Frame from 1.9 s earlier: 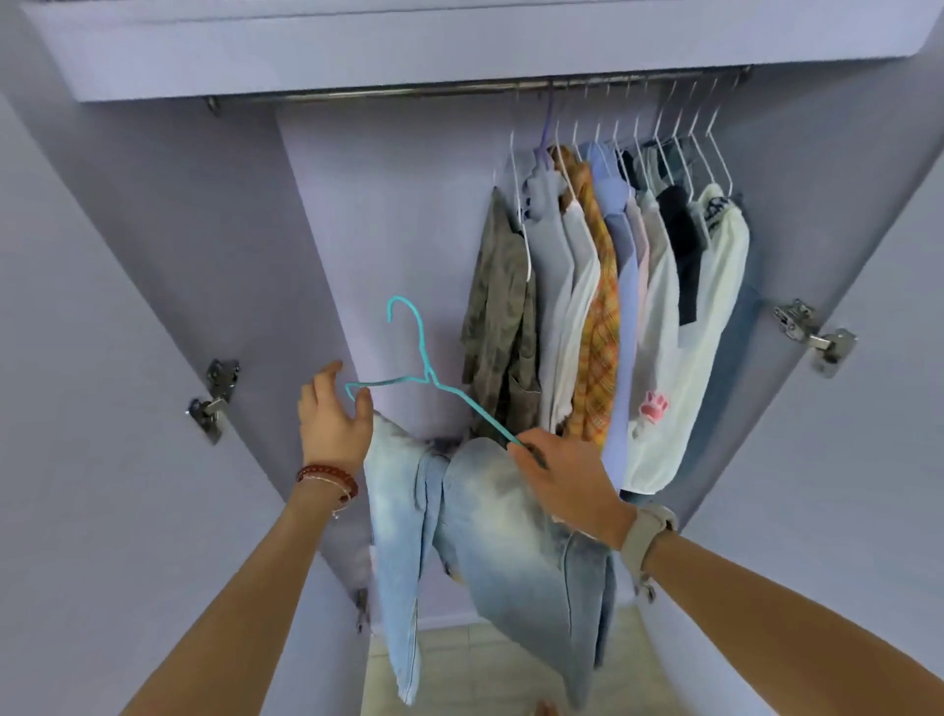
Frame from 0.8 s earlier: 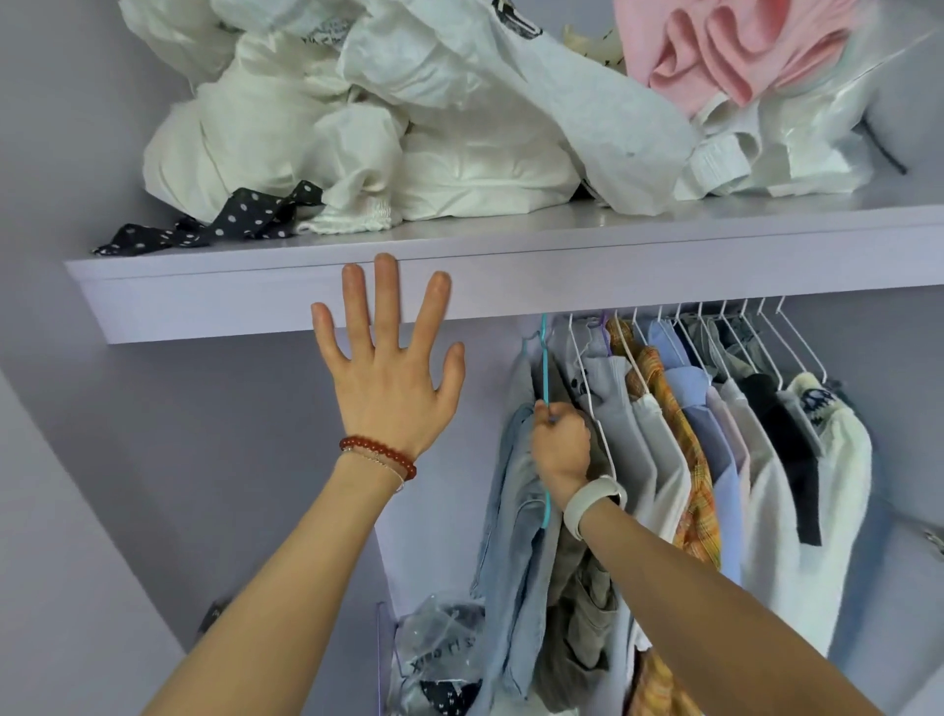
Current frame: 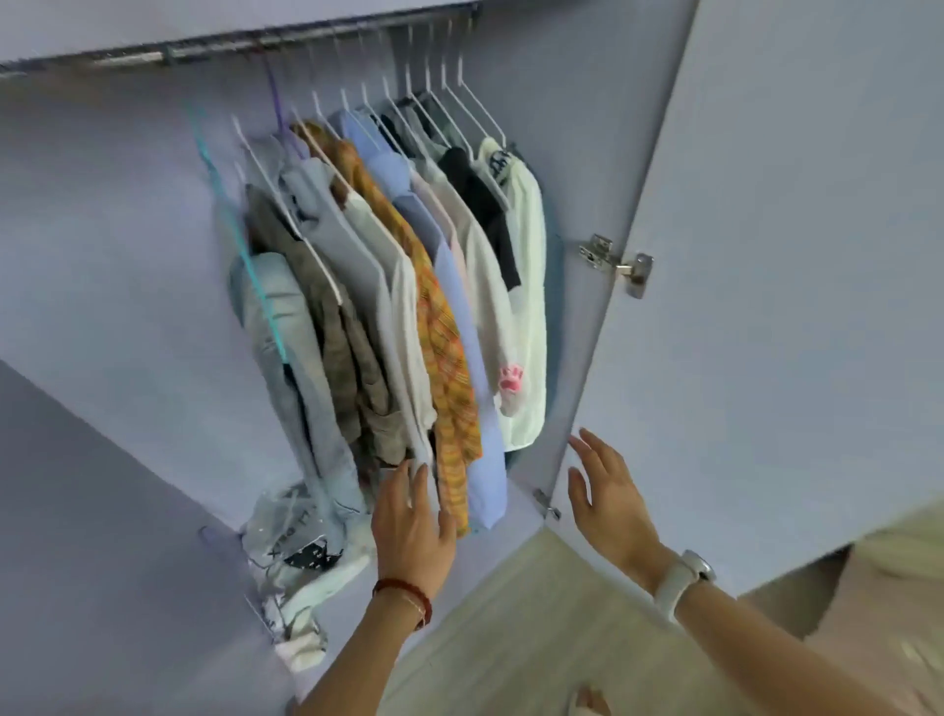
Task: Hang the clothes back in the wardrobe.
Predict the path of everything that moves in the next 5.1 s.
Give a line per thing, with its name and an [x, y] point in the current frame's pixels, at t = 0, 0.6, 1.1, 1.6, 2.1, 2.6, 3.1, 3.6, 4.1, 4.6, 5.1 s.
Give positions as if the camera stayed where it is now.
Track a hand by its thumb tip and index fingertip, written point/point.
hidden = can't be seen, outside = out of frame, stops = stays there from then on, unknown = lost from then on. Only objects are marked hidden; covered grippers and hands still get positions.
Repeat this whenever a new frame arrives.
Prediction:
left hand: [440, 511]/[422, 468] outside outside outside outside outside outside outside outside outside outside
right hand: [572, 472]/[570, 438] outside outside outside outside unknown

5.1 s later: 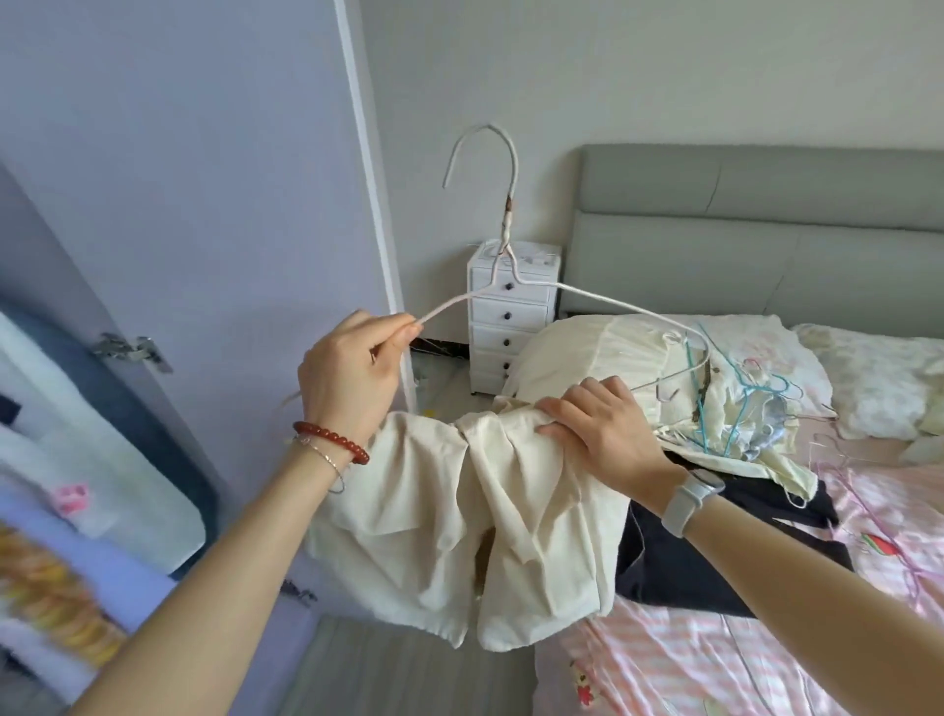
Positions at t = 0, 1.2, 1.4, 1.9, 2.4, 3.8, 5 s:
beige trousers on white hanger: [479, 509] outside outside hidden outside hidden hidden
black trousers on pink hanger: [708, 554] [708, 554] [708, 554] [708, 554] [708, 554] [708, 554] [726, 529]
left hand: [407, 320]/[415, 329] outside unknown
right hand: [542, 408]/[540, 399] outside outside outside outside [778, 570]/[784, 560] [884, 605]/[884, 611]

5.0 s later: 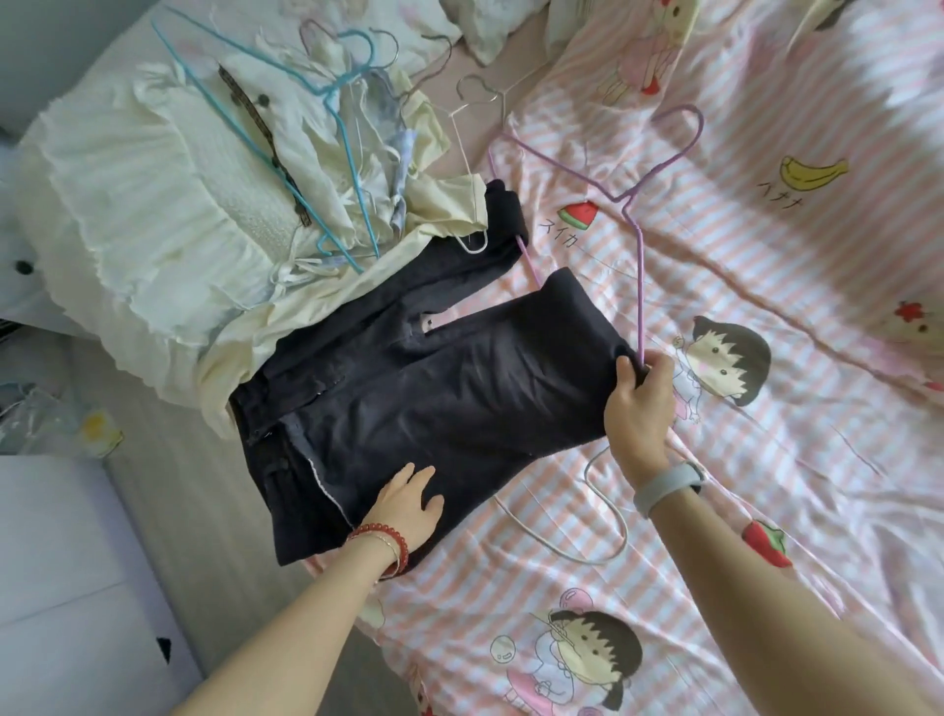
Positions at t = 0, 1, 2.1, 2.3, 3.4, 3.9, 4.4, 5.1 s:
black trousers on pink hanger: [435, 399] [539, 510] hidden hidden hidden hidden hidden hidden
left hand: [436, 490]/[430, 457] [517, 289]/[507, 277] unknown
right hand: [626, 357]/[629, 361] [920, 406]/[922, 409] unknown

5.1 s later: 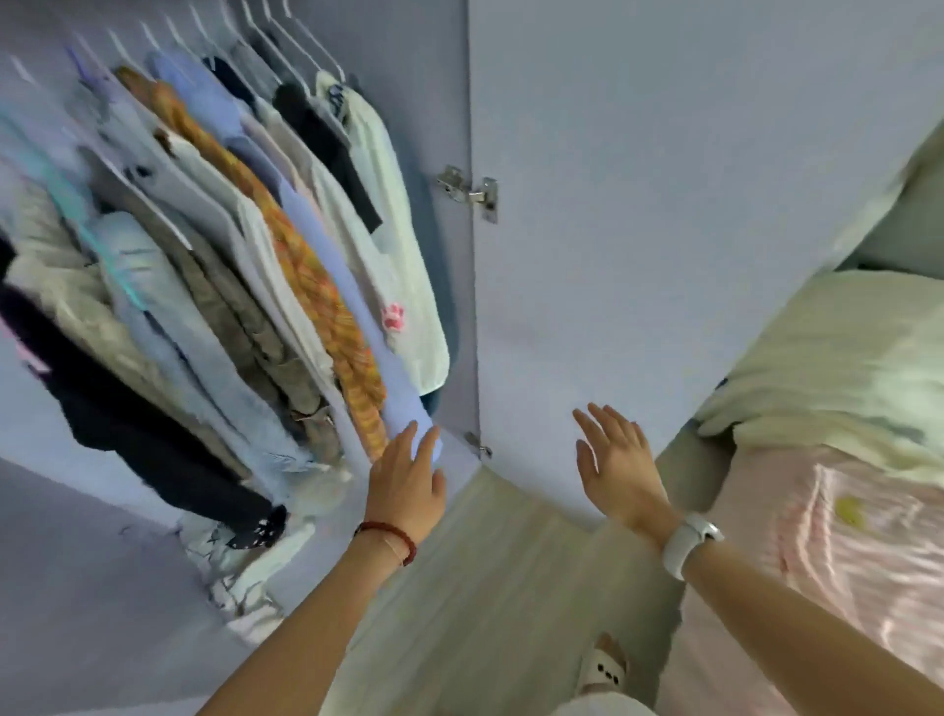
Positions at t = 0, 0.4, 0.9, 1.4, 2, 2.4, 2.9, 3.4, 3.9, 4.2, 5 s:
cream ruffled dress on blue hanger: [870, 362] [870, 362] [870, 362] [870, 362] [939, 394] [943, 389] outside outside outside outside outside
left hand: [435, 462]/[431, 419] [810, 458]/[819, 433] outside outside [914, 389]/[922, 392] outside outside outside outside outside outside
right hand: [581, 440]/[577, 405] outside outside outside outside outside outside outside outside outside outside

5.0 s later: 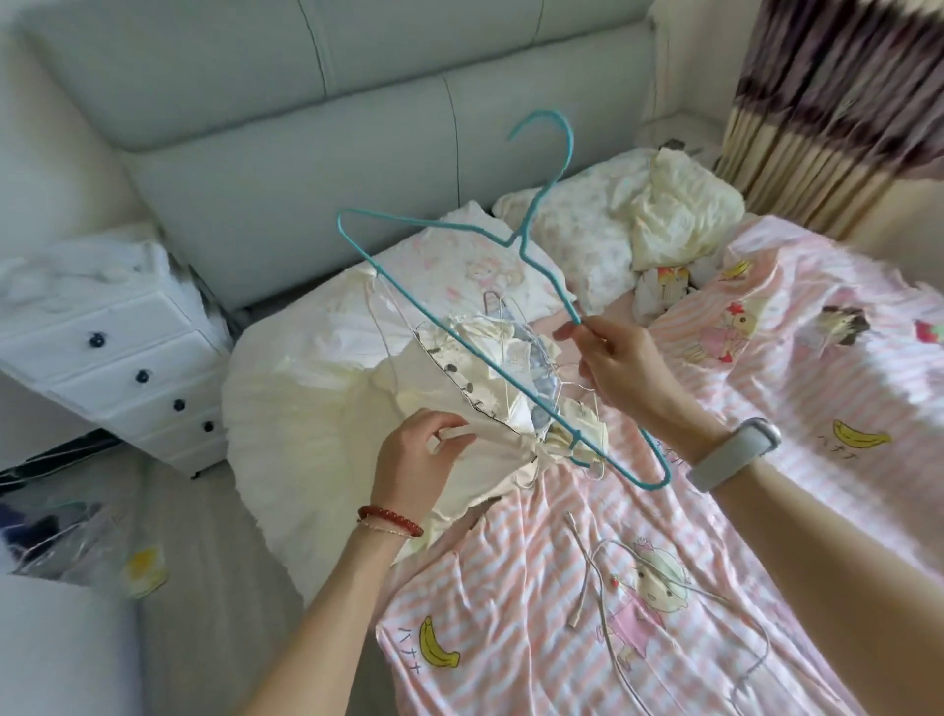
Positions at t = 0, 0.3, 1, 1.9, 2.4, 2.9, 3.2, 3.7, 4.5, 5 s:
cream ruffled dress on blue hanger: [398, 428] [323, 593] outside [517, 634] [507, 594] [503, 604] [501, 598] outside outside hidden
left hand: [464, 438]/[460, 428] [418, 602]/[406, 592] outside [554, 673]/[522, 621] [509, 701]/[502, 662] [508, 648]/[486, 619] [507, 637]/[476, 618] outside unknown
right hand: [574, 324]/[550, 336] [507, 437]/[479, 445] unknown

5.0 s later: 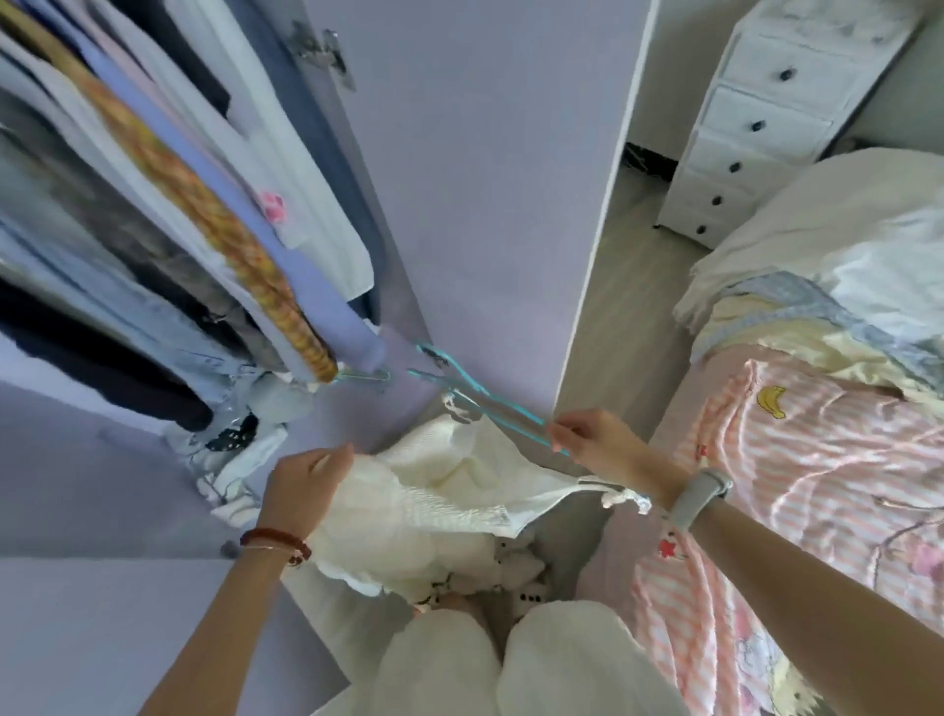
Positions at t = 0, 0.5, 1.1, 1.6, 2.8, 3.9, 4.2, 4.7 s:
cream ruffled dress on blue hanger: [420, 509] [187, 492] outside outside outside [20, 427] [20, 427] hidden
left hand: [348, 442]/[321, 482] outside outside outside outside outside outside [627, 349]/[649, 324]
right hand: [548, 427]/[557, 452] [154, 336]/[155, 361] outside outside outside outside [86, 182]/[91, 160] [753, 386]/[767, 365]

